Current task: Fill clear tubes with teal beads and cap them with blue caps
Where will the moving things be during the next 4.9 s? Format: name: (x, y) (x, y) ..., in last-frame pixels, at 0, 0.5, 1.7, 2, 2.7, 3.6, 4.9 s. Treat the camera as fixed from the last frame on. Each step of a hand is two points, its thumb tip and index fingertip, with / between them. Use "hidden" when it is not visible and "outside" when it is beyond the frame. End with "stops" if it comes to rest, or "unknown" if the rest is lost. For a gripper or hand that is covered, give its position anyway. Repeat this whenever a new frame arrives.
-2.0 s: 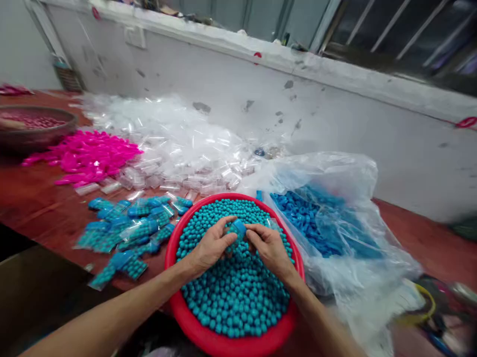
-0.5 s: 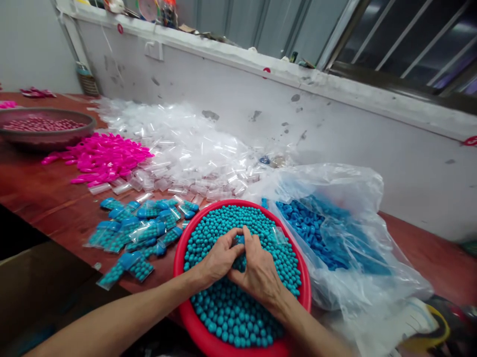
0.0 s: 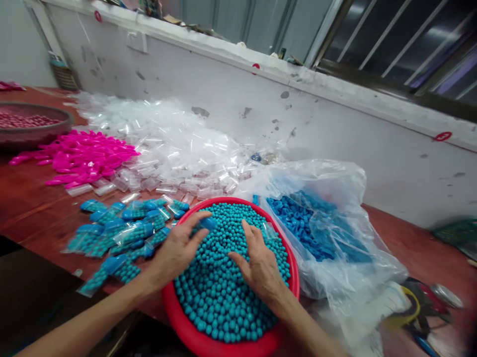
clear plastic tube: (269, 232) (267, 229) (232, 252) (235, 260) (239, 250) (241, 248) (244, 248)
left hand: (206, 229)/(210, 215) (197, 221)/(201, 212) (231, 254)/(234, 249) (228, 260)/(233, 259) (244, 249)/(241, 243) (246, 250)/(239, 248) (246, 249)/(239, 249)
right hand: (234, 252)/(242, 221) (264, 229)/(261, 223) (235, 262)/(228, 249) (254, 250)/(249, 237) (267, 209)/(261, 205) (254, 199)/(251, 194) (286, 202)/(277, 200)

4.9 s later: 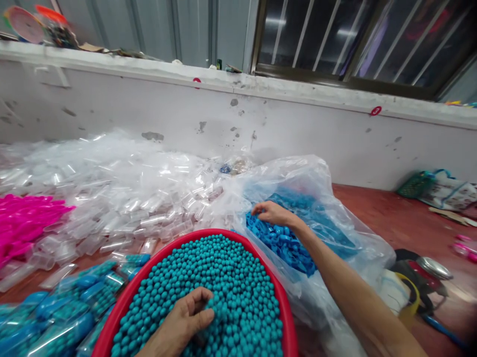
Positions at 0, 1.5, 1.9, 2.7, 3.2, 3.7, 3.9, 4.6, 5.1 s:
clear plastic tube: (211, 315) (214, 314) (214, 311) (213, 315) (208, 311) (197, 321) (185, 330) (184, 339) (187, 337)
handful of blue caps: hidden hidden hidden (269, 230) (263, 228) (236, 287) (219, 277) stops
left hand: (217, 311)/(212, 307) (218, 310)/(212, 304) (217, 310)/(213, 304) (219, 308)/(214, 300) (213, 303)/(209, 298) (199, 316)/(203, 302) (192, 320)/(193, 311) (193, 324)/(196, 309) (194, 326)/(198, 309)
right hand: (260, 217)/(251, 216) (238, 236)/(235, 232) (265, 213)/(263, 206) (260, 232)/(261, 221) (259, 234)/(256, 225) (248, 255)/(240, 251) (228, 287)/(224, 282) (225, 289)/(212, 274) (224, 318)/(207, 293)

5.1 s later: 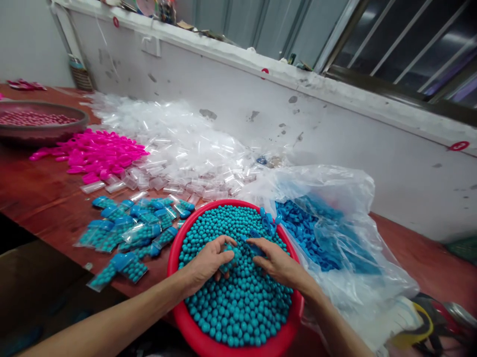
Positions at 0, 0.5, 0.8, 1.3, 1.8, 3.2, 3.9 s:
blue tube cap: (253, 248) (245, 251) (242, 248) (252, 258) (256, 256) (238, 246) (238, 252)
right hand: (254, 260)/(243, 241) (247, 258)/(245, 261) (248, 256)/(241, 249) (254, 262)/(247, 257) (255, 259)/(246, 249) (247, 248)/(242, 255) (251, 253)/(248, 238)

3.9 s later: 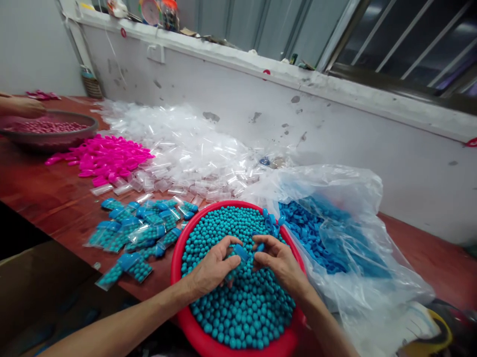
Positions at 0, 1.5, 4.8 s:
left hand: (242, 256)/(243, 247) (165, 234)/(168, 220) (163, 190)/(160, 187)
right hand: (254, 254)/(251, 239) (244, 260)/(244, 241) unknown

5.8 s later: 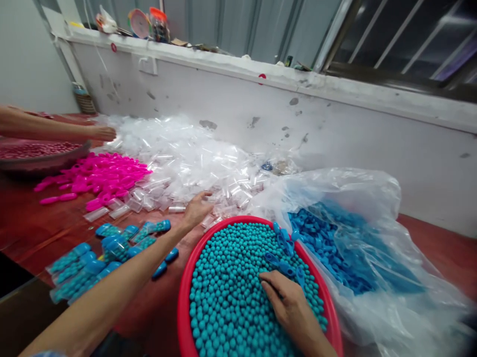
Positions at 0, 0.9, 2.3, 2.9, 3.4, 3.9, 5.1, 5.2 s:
bunch of empty clear tubes: (209, 208) (259, 248) (246, 284) stops
bunch of empty clear tubes: hidden hidden (229, 206) (243, 220) (247, 240) (243, 254) stops
bunch of empty clear tubes: hidden hidden hidden hidden (231, 207) (226, 210) (251, 230) (251, 231)
left hand: (213, 206)/(212, 195) (255, 252)/(266, 239) unknown
right hand: (265, 283)/(255, 278) (264, 247)/(254, 244) (230, 198)/(230, 194) (255, 223)/(247, 211) (273, 224)/(255, 221) (224, 204)/(226, 203) (272, 242)/(258, 231) (273, 250)/(265, 247)

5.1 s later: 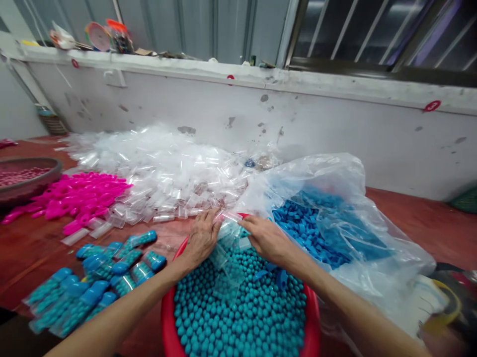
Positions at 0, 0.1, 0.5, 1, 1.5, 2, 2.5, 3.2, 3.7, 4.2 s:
clear plastic tube: hidden hidden hidden hidden (214, 293) (209, 285) (206, 283) (213, 301) (230, 338) (207, 311)
left hand: (220, 219)/(221, 208) (219, 227)/(220, 212) (234, 256)/(242, 239) (241, 276)/(248, 248) (204, 303)/(212, 298) (213, 302)/(216, 293) (214, 292)/(210, 255) (219, 323)/(219, 292) (219, 352)/(235, 306) (197, 323)/(213, 287)
right hand: (249, 233)/(235, 225) (252, 241)/(245, 240) (257, 249)/(248, 248) (249, 275)/(244, 265) (233, 271)/(229, 264) (244, 282)/(231, 273) (226, 274)/(213, 265) (226, 292)/(226, 287) (217, 274)/(210, 261) (213, 284)/(212, 272)

